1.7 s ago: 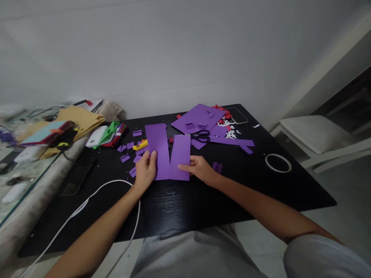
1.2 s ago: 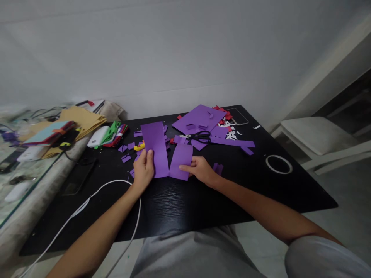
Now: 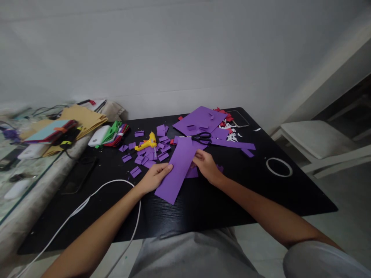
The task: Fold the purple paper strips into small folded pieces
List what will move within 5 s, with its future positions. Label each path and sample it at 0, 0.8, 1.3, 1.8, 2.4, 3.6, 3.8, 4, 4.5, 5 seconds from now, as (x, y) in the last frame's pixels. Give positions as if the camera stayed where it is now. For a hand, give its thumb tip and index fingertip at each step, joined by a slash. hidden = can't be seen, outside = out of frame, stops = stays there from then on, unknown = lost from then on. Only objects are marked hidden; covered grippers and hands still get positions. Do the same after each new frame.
long purple paper strip: (177, 170) (178, 175) (165, 188) (163, 190) (159, 197) (158, 161) (157, 161) (157, 162) (152, 167) (151, 169)
left hand: (174, 166)/(171, 177) (173, 166)/(171, 180) (170, 162)/(179, 167) (172, 165)/(179, 169) (182, 180)/(179, 177) (173, 136)/(171, 139) (174, 134)/(173, 140) (173, 136)/(170, 141) (172, 136)/(170, 138) (171, 138)/(170, 143)
right hand: (188, 156)/(187, 154) (189, 154)/(192, 157) (180, 166)/(184, 168) (178, 168)/(182, 170) (178, 167)/(180, 170) (174, 137)/(174, 127) (173, 138)/(174, 131) (172, 139)/(172, 131) (171, 140)/(171, 133) (175, 141)/(174, 138)

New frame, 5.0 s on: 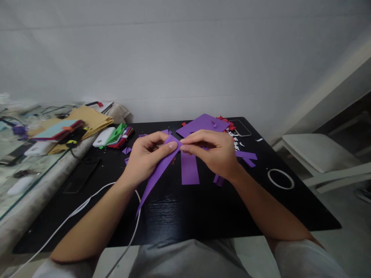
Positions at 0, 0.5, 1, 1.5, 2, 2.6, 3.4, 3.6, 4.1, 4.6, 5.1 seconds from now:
long purple paper strip: (157, 173) (156, 175) (156, 177) (157, 178) (157, 178) (158, 174) (167, 172) (168, 171) (167, 171) (176, 145) (178, 149)
left hand: (178, 144)/(176, 148) (179, 147)/(176, 152) (179, 149)/(175, 153) (179, 150)/(175, 154) (179, 150)/(176, 153) (177, 147)/(173, 150) (173, 141)/(174, 148) (172, 140)/(172, 145) (179, 146)/(174, 148) (168, 148)/(164, 151) (155, 135)/(153, 137)
right hand: (181, 147)/(180, 144) (181, 149)/(179, 144) (181, 151)/(179, 147) (181, 151)/(179, 150) (180, 152)/(178, 151) (180, 150)/(179, 143) (181, 146)/(184, 148) (182, 146)/(184, 148) (181, 144)/(183, 145) (202, 121)/(203, 125) (197, 139)/(199, 134)

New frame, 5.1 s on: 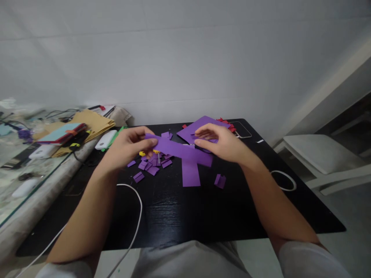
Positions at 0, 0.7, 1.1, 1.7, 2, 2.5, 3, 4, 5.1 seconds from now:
long purple paper strip: (179, 151) (190, 170) (189, 172) (193, 176) (195, 174) (195, 173) (198, 173) (197, 173) (191, 169)
left hand: (156, 138)/(154, 139) (180, 155)/(173, 158) (181, 156)/(176, 159) (181, 155)/(176, 160) (178, 155)/(176, 152) (176, 158)/(178, 151) (175, 159)/(179, 151) (176, 158)/(181, 152) (171, 152)/(169, 157)
right hand: (198, 141)/(199, 136) (176, 154)/(178, 145) (177, 149)/(180, 142) (177, 150)/(179, 141) (177, 150)/(180, 141) (177, 154)/(180, 145) (176, 155)/(179, 145) (177, 154)/(179, 146) (179, 148)/(180, 146)

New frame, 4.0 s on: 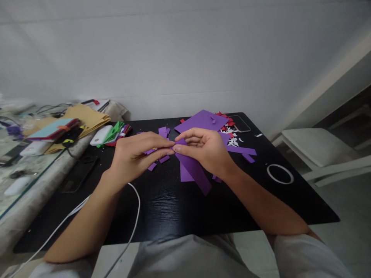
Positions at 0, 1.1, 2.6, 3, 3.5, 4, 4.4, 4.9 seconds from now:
long purple paper strip: (194, 168) (187, 165) (182, 165) (182, 179) stops
left hand: (172, 153)/(177, 147) (167, 147)/(165, 152) (158, 149)/(154, 155) (176, 175)/(173, 179) (175, 174)/(172, 175) (173, 173)/(172, 175) (173, 174)/(172, 175) (172, 175)/(176, 175)
right hand: (172, 150)/(175, 141) (175, 143)/(177, 140) (188, 163)/(188, 165) (186, 175)/(186, 177) (186, 189)/(183, 177) (188, 184)/(189, 179) (190, 181)/(187, 178) (189, 172)/(183, 171)

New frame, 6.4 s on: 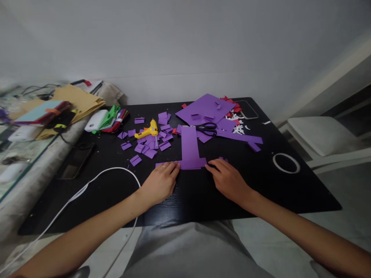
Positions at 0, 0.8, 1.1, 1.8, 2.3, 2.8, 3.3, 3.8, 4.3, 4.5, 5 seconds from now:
left hand: (174, 177)/(182, 166) (163, 182)/(172, 171) (149, 184)/(158, 174) (172, 168)/(171, 170) (173, 168)/(171, 170) (173, 168)/(171, 169) (177, 168)/(169, 171) (161, 170)/(152, 174) (156, 147)/(155, 151) (166, 144)/(165, 148) (166, 149)/(167, 149)
right hand: (215, 171)/(204, 166) (193, 174)/(185, 168) (193, 174)/(185, 168) (180, 166)/(180, 168) (200, 166)/(200, 168) (199, 161)/(200, 163) (192, 166)/(192, 167) (192, 166)/(192, 167) (181, 171)/(178, 160) stops

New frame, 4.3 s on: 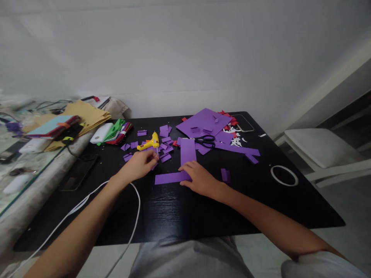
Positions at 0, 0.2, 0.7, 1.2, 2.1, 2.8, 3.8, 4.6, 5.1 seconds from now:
left hand: (157, 159)/(156, 162) (167, 156)/(165, 160) (167, 161)/(168, 161) (162, 160)/(162, 162) (164, 158)/(168, 156) (167, 162)/(167, 162) (167, 164)/(168, 164) (177, 178)/(182, 179) (179, 179)/(183, 178)
right hand: (181, 183)/(179, 172) (181, 184)/(178, 175) (182, 184)/(178, 174) (182, 173)/(181, 168) (189, 167)/(187, 168) (189, 169)/(192, 171) (186, 171)/(187, 174) (183, 175)/(183, 178) (184, 175)/(184, 178)

